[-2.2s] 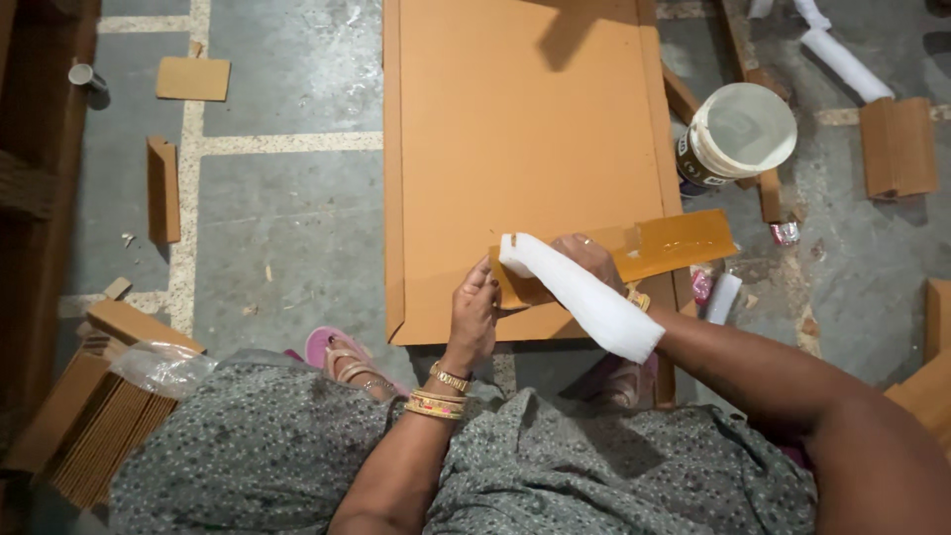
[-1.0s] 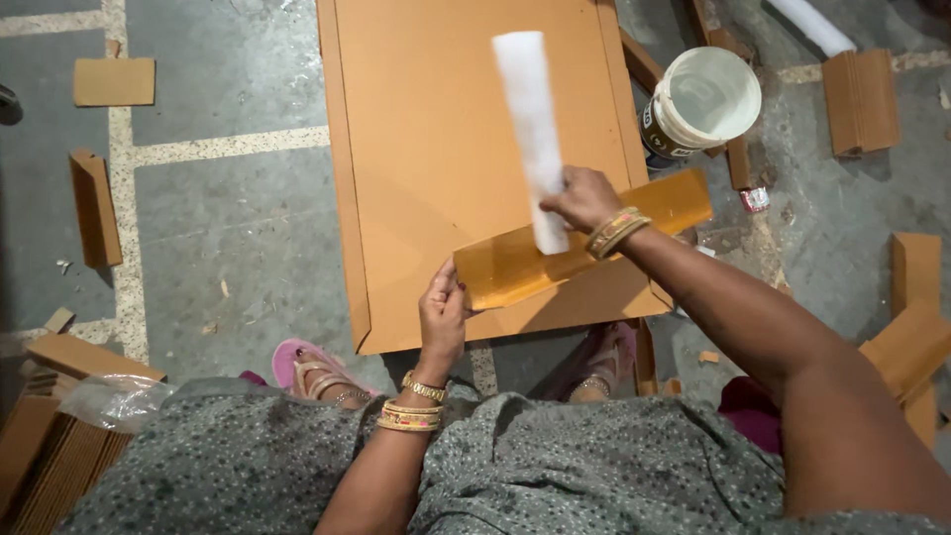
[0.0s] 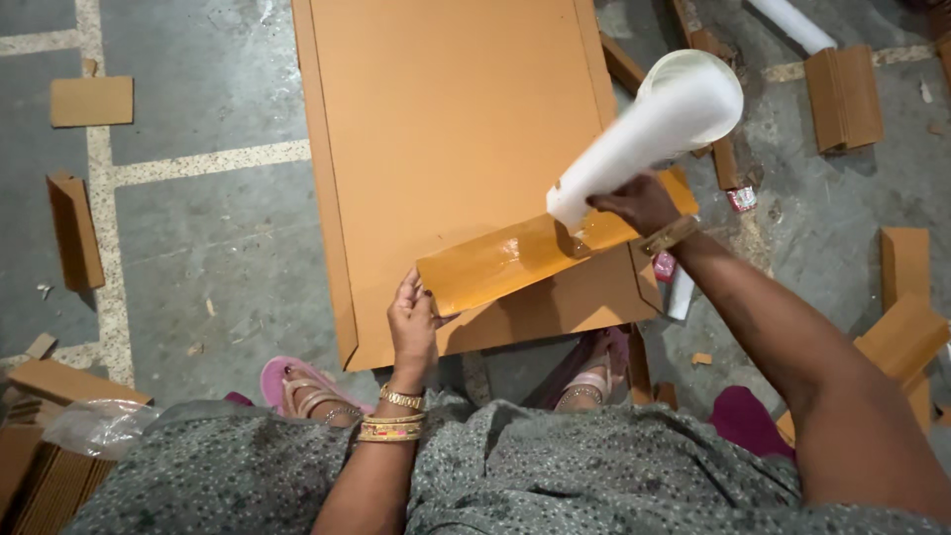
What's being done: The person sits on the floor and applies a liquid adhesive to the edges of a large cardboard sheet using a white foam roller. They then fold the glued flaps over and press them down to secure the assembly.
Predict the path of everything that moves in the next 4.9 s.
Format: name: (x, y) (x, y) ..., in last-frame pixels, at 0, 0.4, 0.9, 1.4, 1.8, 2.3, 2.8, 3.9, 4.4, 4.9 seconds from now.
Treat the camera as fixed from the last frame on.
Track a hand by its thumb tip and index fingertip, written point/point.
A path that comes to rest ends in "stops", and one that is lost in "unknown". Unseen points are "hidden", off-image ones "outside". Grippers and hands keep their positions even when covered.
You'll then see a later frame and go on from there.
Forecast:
white foam strip applicator: (636, 141) (621, 196) (565, 238) (795, 116) (774, 62) (723, 61) (773, 70) (600, 140) (588, 208) (516, 286)
left hand: (427, 290)/(425, 263) (428, 290)/(424, 262) (426, 288)/(421, 259) (417, 291)/(411, 262) (409, 304)/(406, 279) (405, 301)/(402, 274) (407, 293)/(404, 271) (408, 291)/(406, 267) (414, 291)/(411, 263) (404, 282)/(423, 266)
right hand: (591, 202)/(590, 185) (572, 227)/(577, 206) (524, 258)/(522, 242) (710, 134)/(714, 116) (716, 98)/(731, 81) (691, 118)/(702, 107) (749, 80)/(740, 92) (596, 187)/(590, 176) (546, 250)/(543, 228) (483, 265)/(472, 279)

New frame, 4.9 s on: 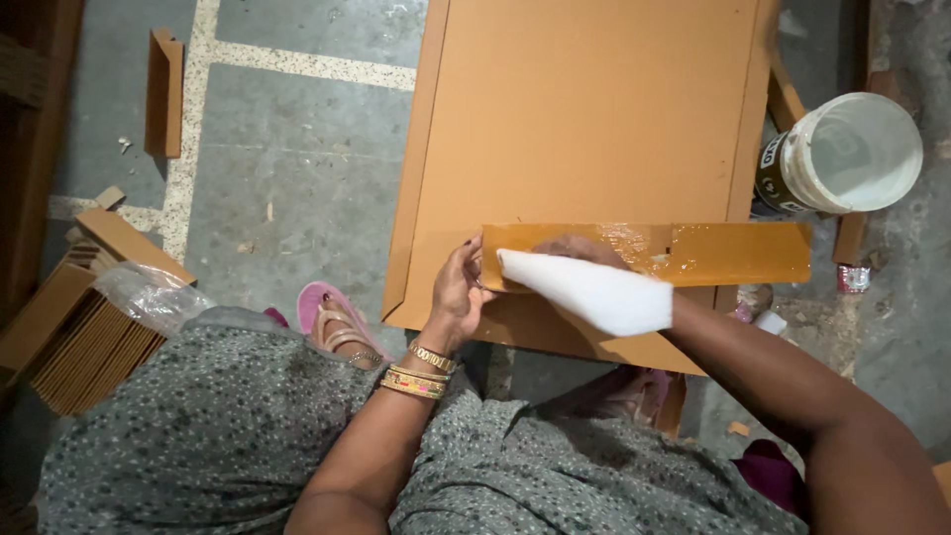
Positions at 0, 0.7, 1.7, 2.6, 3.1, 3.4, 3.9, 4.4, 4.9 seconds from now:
white foam strip applicator: (587, 290) (571, 344) (536, 256) (666, 217) (675, 272) (577, 298) (597, 270) (579, 202) (543, 195)
notched cardboard angle strip: (648, 253) (654, 266) (649, 251) (635, 250) (649, 233) (649, 256) (653, 235) (669, 261) (668, 258)
left hand: (467, 247)/(490, 236) (456, 244)/(495, 247) (485, 259)/(498, 243) (476, 265)/(484, 244) (484, 262)/(493, 244) (485, 272)/(495, 245) (479, 272)/(491, 244) (489, 268)/(503, 248) (492, 264)/(501, 243)
right hand: (559, 256)/(541, 266) (537, 296)/(512, 281) (511, 257)/(516, 240) (640, 224)/(647, 198) (610, 277)/(612, 253) (538, 282)/(538, 256) (541, 281)/(531, 260) (551, 280)/(555, 248) (553, 274)/(567, 232)

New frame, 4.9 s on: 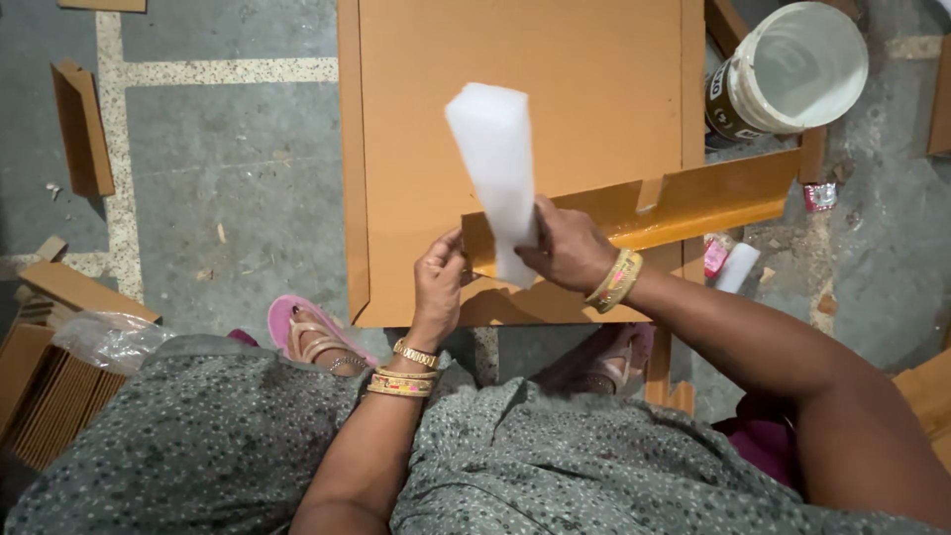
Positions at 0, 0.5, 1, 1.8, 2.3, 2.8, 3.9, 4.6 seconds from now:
white foam strip applicator: (499, 171) (636, 167) (708, 155) (536, 340) (534, 314) (558, 281) (745, 166) (689, 177)
left hand: (462, 249)/(467, 226) (464, 249)/(464, 222) (468, 255)/(465, 224) (450, 253)/(467, 232) (475, 263)/(471, 237) (482, 267)/(459, 232) stops
right hand: (522, 250)/(529, 205) (634, 233)/(645, 195) (639, 226)/(652, 197) (523, 292)/(519, 268) (521, 273)/(533, 253) (559, 245)/(571, 238) (722, 175)/(732, 165) (628, 209)/(635, 194)

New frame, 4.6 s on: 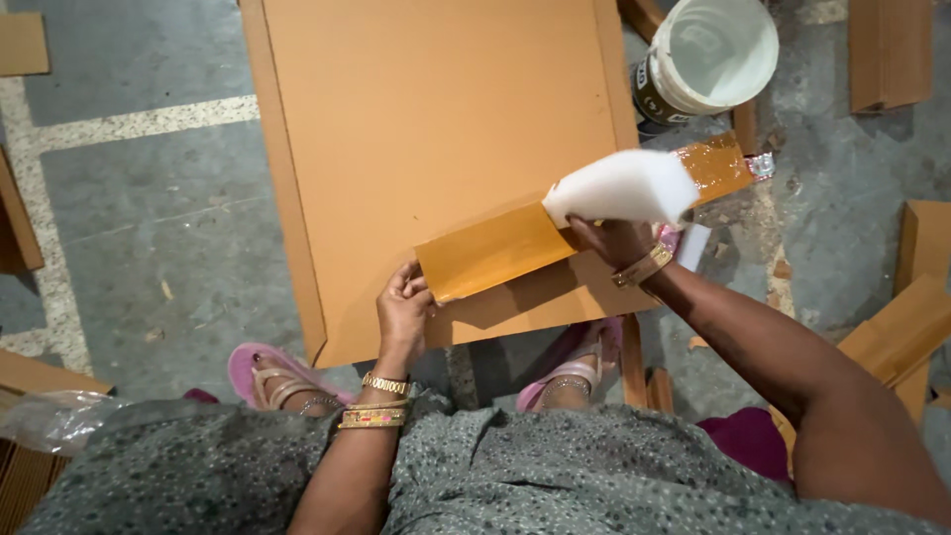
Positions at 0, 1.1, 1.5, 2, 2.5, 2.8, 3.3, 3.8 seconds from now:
white foam strip applicator: (620, 187) (766, 164) (647, 163) (445, 219) (614, 170) (728, 132) (799, 133) (842, 117)
notched cardboard angle strip: (572, 226) (578, 236) (576, 235) (567, 231) (560, 240) (561, 234) (556, 230) (548, 226)
left hand: (433, 289)/(420, 258) (416, 272)/(396, 241) (412, 277)/(394, 244) (403, 287)/(385, 254) (405, 292)/(385, 259) (405, 289)/(386, 259) (400, 288)/(386, 260) (390, 290)/(374, 265)
right hand: (568, 222)/(572, 207) (682, 224)/(693, 205) (597, 238)/(607, 217) (479, 279)/(490, 239) (626, 235)/(636, 198) (717, 194)/(738, 165) (739, 162)/(771, 147) (770, 156)/(797, 157)

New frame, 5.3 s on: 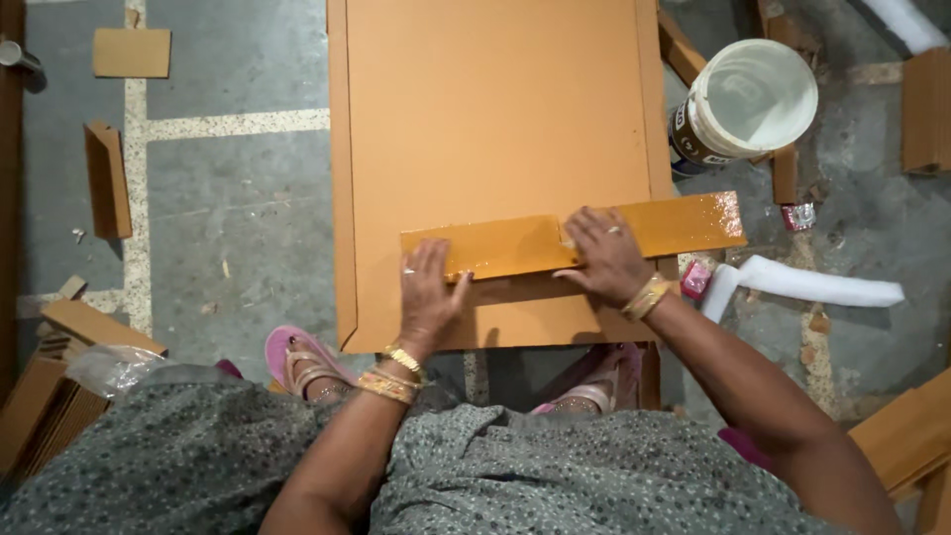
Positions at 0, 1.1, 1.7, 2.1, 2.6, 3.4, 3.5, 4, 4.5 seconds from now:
notched cardboard angle strip: (571, 242) (584, 290) (557, 309) (566, 308) (567, 303) (562, 309) (563, 305) (564, 288) (579, 287)
left hand: (462, 272)/(441, 242) (485, 296)/(469, 269) (487, 310)/(480, 287) (492, 309)/(487, 276) (500, 303)/(499, 265) (493, 307)/(491, 266) (493, 307)/(490, 265) (546, 298)/(540, 260) (564, 288)/(564, 247)
right hand: (557, 276)/(573, 221) (538, 330)/(526, 263) (506, 327)/(509, 269) (500, 303)/(513, 270) (508, 298)/(508, 273) (555, 299)/(569, 262) (553, 293)/(568, 253) (561, 274)/(569, 235) (620, 261)/(644, 224)

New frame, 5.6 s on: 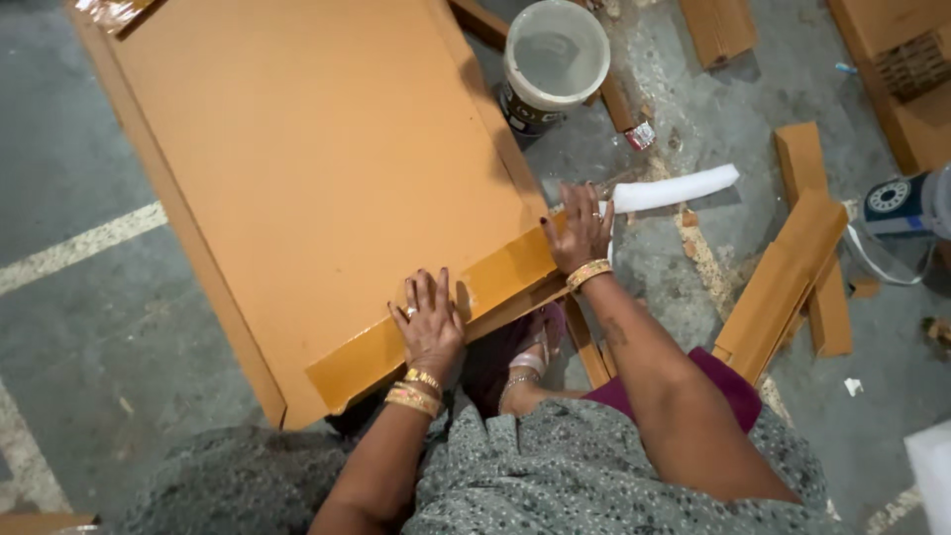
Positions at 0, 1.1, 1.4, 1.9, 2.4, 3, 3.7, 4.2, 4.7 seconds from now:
left hand: (452, 311)/(440, 272) (461, 303)/(448, 262) (435, 312)/(418, 279) (391, 313)/(367, 285) (386, 325)/(359, 294) (360, 323)/(335, 299) (328, 328)/(309, 311) (340, 339)/(330, 328) (334, 323)/(326, 314)
right hand: (545, 221)/(564, 186) (472, 264)/(481, 221) (475, 255)/(486, 215) (471, 263)/(479, 226) (436, 284)/(442, 243) (387, 307)/(381, 274) (392, 322)/(386, 293) (402, 341)/(379, 308) (396, 333)/(376, 317)

